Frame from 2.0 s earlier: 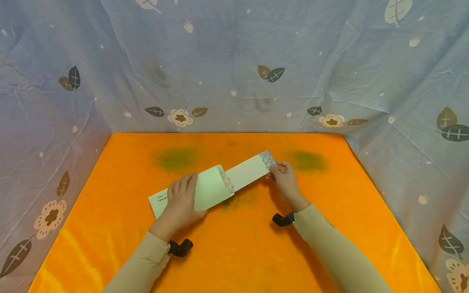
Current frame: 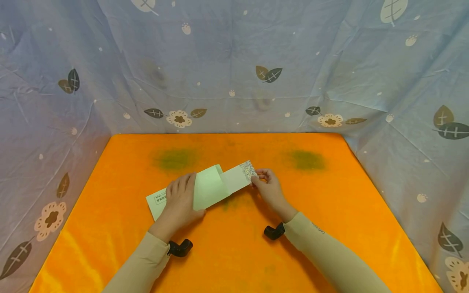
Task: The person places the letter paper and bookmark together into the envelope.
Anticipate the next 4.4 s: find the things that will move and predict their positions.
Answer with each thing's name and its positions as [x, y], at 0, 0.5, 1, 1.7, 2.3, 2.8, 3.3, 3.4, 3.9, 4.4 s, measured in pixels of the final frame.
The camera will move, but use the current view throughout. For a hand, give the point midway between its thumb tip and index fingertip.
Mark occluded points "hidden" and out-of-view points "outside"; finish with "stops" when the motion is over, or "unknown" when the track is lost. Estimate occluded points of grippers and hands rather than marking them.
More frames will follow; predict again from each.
folded patterned letter paper with bookmark: [229, 181] [226, 182] [223, 183] [218, 186] [216, 189] [215, 192] [214, 189] [213, 188] [212, 188] [207, 187]
right hand: [254, 175] [251, 176] [247, 178] [243, 181] [241, 183] [241, 186] [240, 184] [239, 183] [238, 183] [233, 184]

